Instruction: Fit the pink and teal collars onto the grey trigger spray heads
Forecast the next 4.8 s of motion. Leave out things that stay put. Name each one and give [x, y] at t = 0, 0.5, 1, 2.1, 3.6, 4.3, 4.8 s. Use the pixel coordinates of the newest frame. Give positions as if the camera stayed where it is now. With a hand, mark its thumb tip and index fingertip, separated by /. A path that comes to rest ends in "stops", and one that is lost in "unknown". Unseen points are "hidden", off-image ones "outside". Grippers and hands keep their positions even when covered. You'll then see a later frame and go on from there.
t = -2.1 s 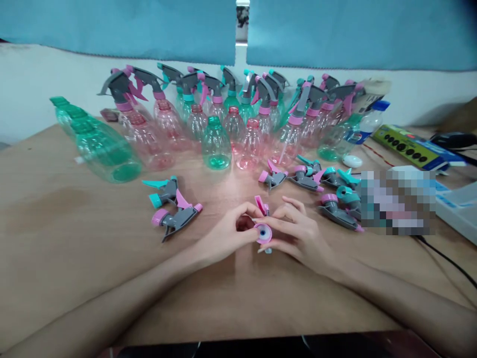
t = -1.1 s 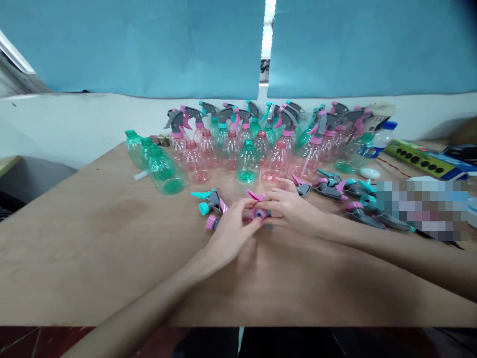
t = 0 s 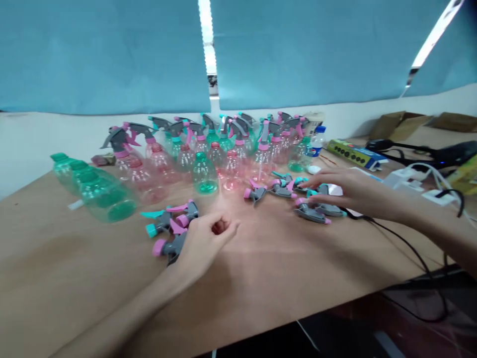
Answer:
grey spray head with teal collar: [330, 208] [319, 195] [308, 200] [249, 224] [250, 226] [250, 228] [249, 230]
left hand: [237, 223]/[225, 238] [306, 206]/[304, 202] [298, 213]/[297, 207] [242, 234]/[241, 227] [245, 238]/[251, 230] [245, 235]/[250, 233] [241, 229]/[247, 236]
right hand: [308, 202]/[302, 193] [315, 199]/[321, 197] [305, 203]/[305, 197] [249, 236]/[245, 222] [251, 232]/[244, 222] [250, 234]/[242, 226] [249, 238]/[243, 230]

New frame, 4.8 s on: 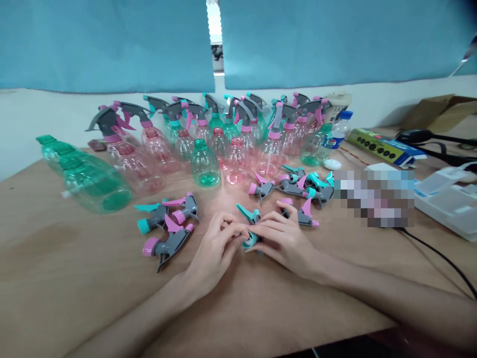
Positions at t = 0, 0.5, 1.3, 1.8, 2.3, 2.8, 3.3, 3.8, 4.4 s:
grey spray head with teal collar: [251, 234] [254, 229] [253, 229] [253, 228] [250, 234] [248, 246] [250, 238] stops
small white gasket disc: [249, 239] [224, 223] [228, 221] [230, 226] [247, 241] [247, 253] [250, 241] [253, 239] [253, 238]
left hand: [242, 233]/[249, 241] [218, 223]/[220, 226] [233, 222]/[235, 221] [234, 226]/[238, 230] [246, 238]/[245, 237] [249, 242]/[245, 245] [244, 255]/[253, 245] [248, 255]/[256, 248] [256, 257]/[257, 248]
right hand: [252, 243]/[245, 233] [253, 238]/[249, 224] [253, 237]/[248, 226] [254, 240]/[249, 222] [253, 245]/[246, 227] [252, 262]/[243, 240] [254, 250]/[245, 230] [256, 246]/[245, 227] [254, 247]/[245, 233]

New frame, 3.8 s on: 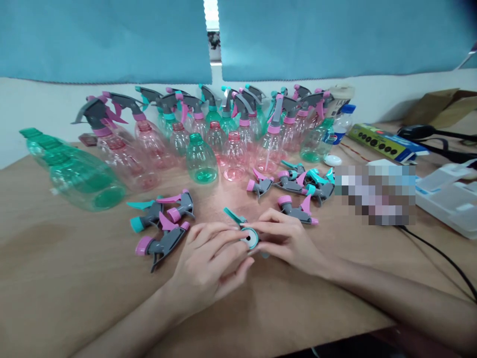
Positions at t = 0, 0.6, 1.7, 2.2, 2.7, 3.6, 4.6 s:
grey spray head with teal collar: [250, 236] [249, 235] [247, 238] [247, 237] [248, 239] [249, 234] [241, 220]
small white gasket disc: [250, 239] [249, 238] [248, 241] [246, 241] [248, 243] [249, 238] [238, 226]
left hand: [244, 256]/[252, 249] [252, 258]/[254, 248] [249, 260]/[253, 247] [245, 252]/[247, 239] [247, 258]/[249, 247] [240, 245]/[247, 238] [232, 235]/[232, 224]
right hand: [252, 247]/[241, 227] [250, 248]/[241, 233] [250, 250]/[239, 234] [250, 249]/[240, 232] [250, 251]/[240, 236] [251, 245]/[242, 230] [241, 236]/[234, 222]

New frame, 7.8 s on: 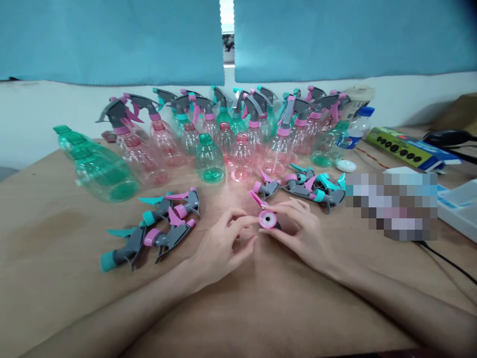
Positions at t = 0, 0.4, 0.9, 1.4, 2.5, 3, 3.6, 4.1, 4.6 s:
grey spray head with pink collar: [268, 218] [264, 225] [265, 224] [262, 226] [263, 225] [264, 224] [264, 217] stops
small white gasket disc: [268, 219] [264, 228] [263, 227] [261, 230] [262, 230] [260, 229] [254, 223] [241, 209] [242, 217]
left hand: [253, 239]/[261, 225] [260, 243]/[266, 225] [262, 236]/[267, 228] [259, 232]/[264, 233] [253, 228]/[257, 232] [254, 229]/[256, 232] [247, 222]/[251, 228] [243, 210]/[240, 216] [243, 218]/[246, 214]
right hand: [269, 226]/[265, 213] [263, 233]/[261, 222] [263, 234]/[259, 222] [259, 237]/[259, 226] [258, 240]/[257, 224] [257, 237]/[255, 225] [261, 229]/[258, 216] [263, 227]/[261, 213] [261, 231]/[258, 216]

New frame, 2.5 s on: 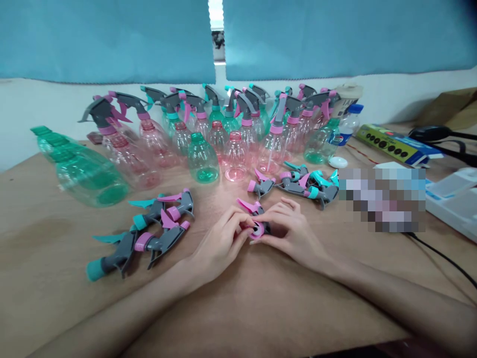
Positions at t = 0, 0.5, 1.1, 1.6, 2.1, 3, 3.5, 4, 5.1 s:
grey spray head with pink collar: [258, 225] [259, 223] [259, 217] [262, 214] [260, 217] [258, 220] stops
small white gasket disc: [257, 230] [255, 228] [249, 223] [236, 209] [238, 218] [248, 223] [253, 229] stops
left hand: [249, 229]/[253, 232] [249, 229]/[251, 232] [242, 223]/[246, 228] [238, 210]/[235, 216] [238, 219]/[241, 214] [243, 221]/[248, 220] [249, 228]/[245, 230] [245, 230]/[247, 233] [251, 243]/[261, 233]
right hand: [254, 241]/[252, 224] [253, 237]/[251, 224] [256, 228]/[254, 215] [258, 226]/[256, 212] [257, 230]/[253, 216] [256, 235]/[250, 218] [255, 241]/[249, 222] [255, 240]/[248, 221] [256, 236]/[248, 220]

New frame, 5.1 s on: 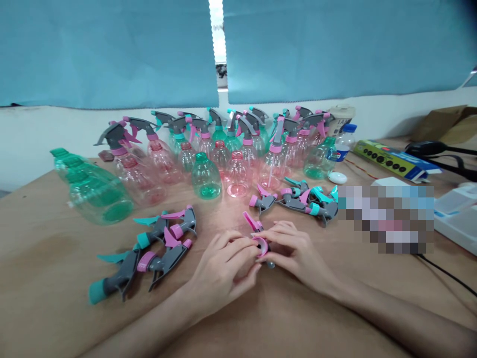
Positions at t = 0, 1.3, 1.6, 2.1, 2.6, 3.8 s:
grey spray head with pink collar: [260, 243] [260, 242] [260, 244] [261, 242] [259, 240] [154, 238]
left hand: [255, 264]/[265, 254] [252, 260]/[261, 254] [255, 260]/[262, 248] [255, 261]/[260, 247] [243, 245]/[246, 246] [243, 260]/[246, 260]
right hand: [260, 256]/[251, 239] [260, 256]/[251, 238] [260, 257]/[250, 236] [261, 256]/[253, 239] [260, 254]/[255, 237] [173, 253]/[173, 244]

